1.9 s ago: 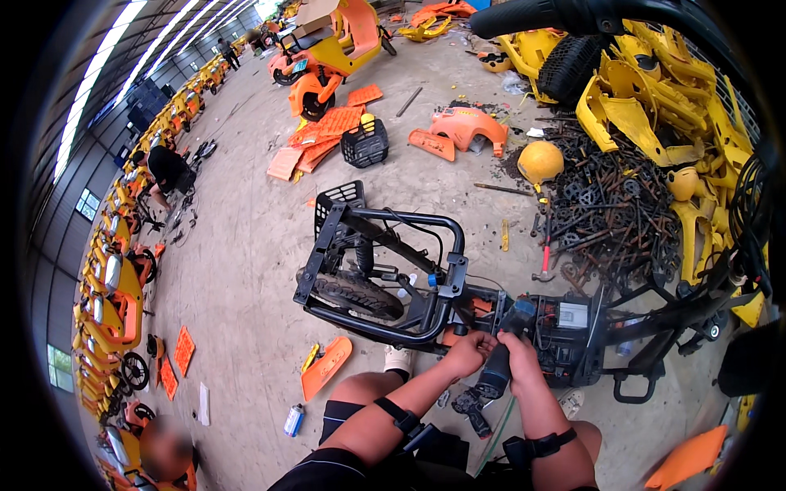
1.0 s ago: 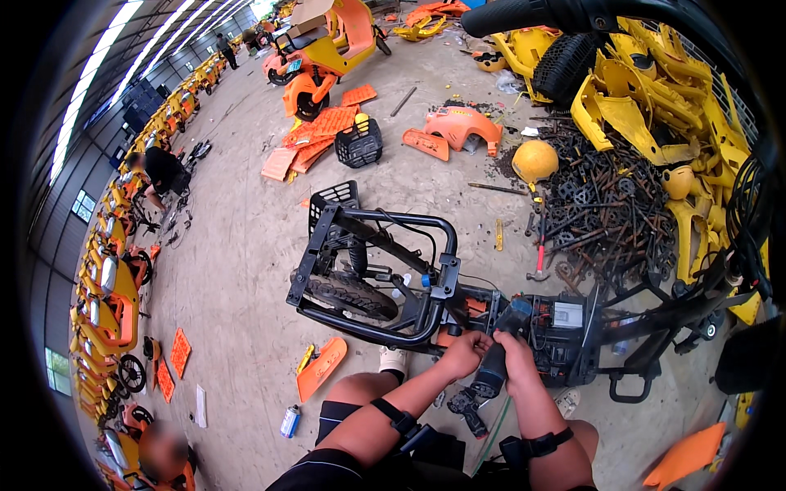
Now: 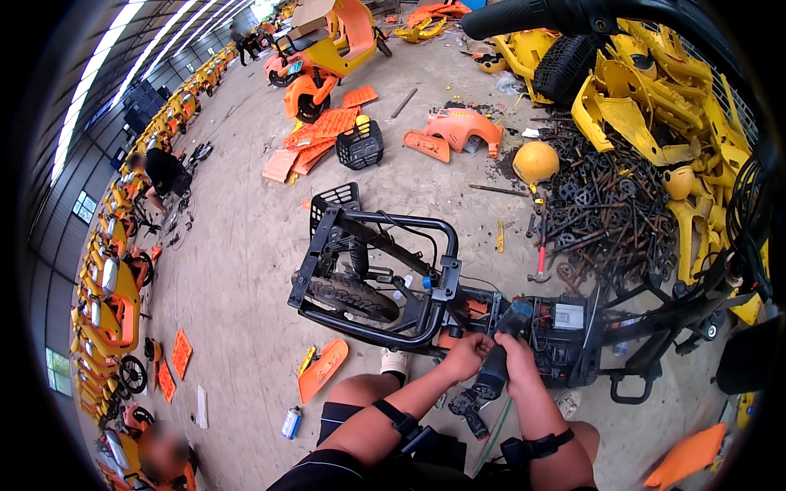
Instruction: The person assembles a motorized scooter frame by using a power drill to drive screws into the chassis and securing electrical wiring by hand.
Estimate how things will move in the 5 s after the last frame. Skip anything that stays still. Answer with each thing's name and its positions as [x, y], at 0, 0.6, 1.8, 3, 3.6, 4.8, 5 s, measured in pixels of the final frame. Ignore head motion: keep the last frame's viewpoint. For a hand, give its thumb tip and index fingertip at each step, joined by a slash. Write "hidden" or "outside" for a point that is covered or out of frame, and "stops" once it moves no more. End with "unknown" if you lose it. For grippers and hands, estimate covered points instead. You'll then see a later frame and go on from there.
blue and black cordless drill: [502, 347] [504, 345] [509, 343] [508, 346] [509, 349] [510, 374] [515, 373]
left hand: [492, 355]/[492, 346] [488, 353]/[494, 344] [491, 351]/[498, 344] [496, 345]/[489, 340] [493, 344]/[488, 341] [488, 360]/[495, 360] [489, 361]/[492, 366]
right hand: [499, 335]/[497, 334] [503, 331]/[498, 332] [508, 329]/[502, 334] [506, 333]/[500, 336] [504, 335]/[499, 336] [499, 365]/[497, 358] [504, 362]/[502, 363]

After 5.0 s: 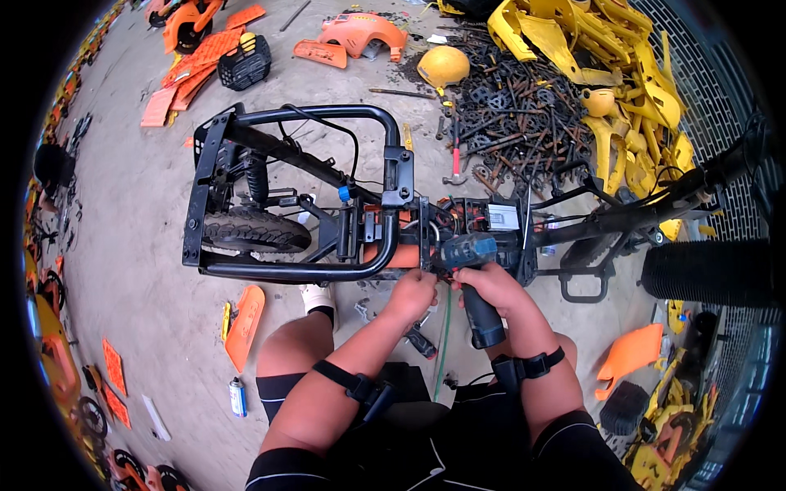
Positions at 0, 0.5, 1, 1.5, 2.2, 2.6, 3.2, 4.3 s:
blue and black cordless drill: [473, 286] [468, 237] [461, 227] [458, 226] [448, 193] [450, 192] [457, 193] [455, 197]
left hand: [437, 277]/[440, 281] [470, 254]/[452, 243] [468, 250]/[442, 236] [468, 245]/[442, 233] [469, 224]/[451, 215] [480, 218]/[469, 212] [483, 220]/[473, 215] [479, 220]/[474, 219]
right hand: [458, 276]/[453, 276] [460, 228]/[456, 232] [452, 220]/[447, 225] [448, 220]/[443, 224] [432, 189]/[434, 194] [434, 191]/[436, 196] stops

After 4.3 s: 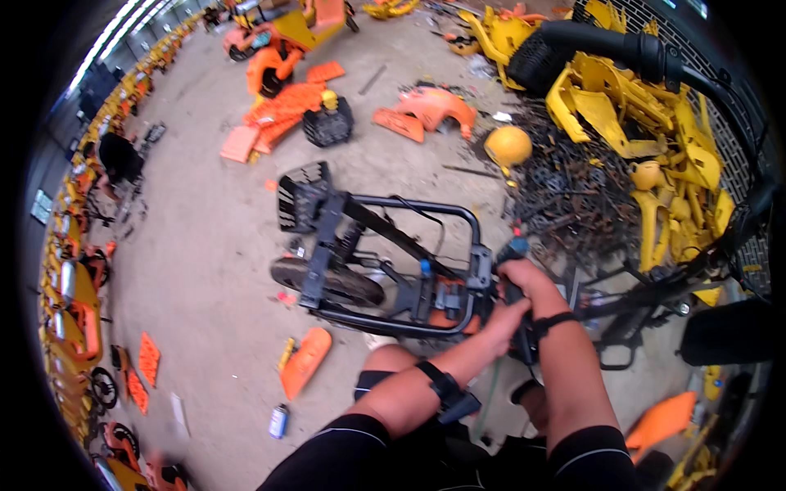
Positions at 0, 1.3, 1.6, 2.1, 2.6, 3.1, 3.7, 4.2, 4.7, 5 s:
blue and black cordless drill: [511, 276] [515, 275] [514, 279] [530, 281] [508, 265] [510, 268] [501, 266] [514, 260] [504, 263] [498, 263]
left hand: [528, 297]/[525, 295] [504, 264]/[518, 276] [509, 268]/[516, 279] [526, 289]/[521, 282] [497, 260]/[515, 274] [496, 262]/[512, 277] [487, 259]/[507, 277] [505, 255]/[507, 280] [525, 279]/[524, 286] [522, 275]/[521, 280]
right hand: [496, 272]/[496, 278] [494, 262]/[495, 265] [492, 260]/[490, 264] [518, 266]/[516, 269] [493, 264]/[492, 266] [494, 263]/[493, 267] [482, 263]/[481, 268] [496, 252]/[501, 253] [503, 239]/[505, 238] [494, 242]/[496, 237]

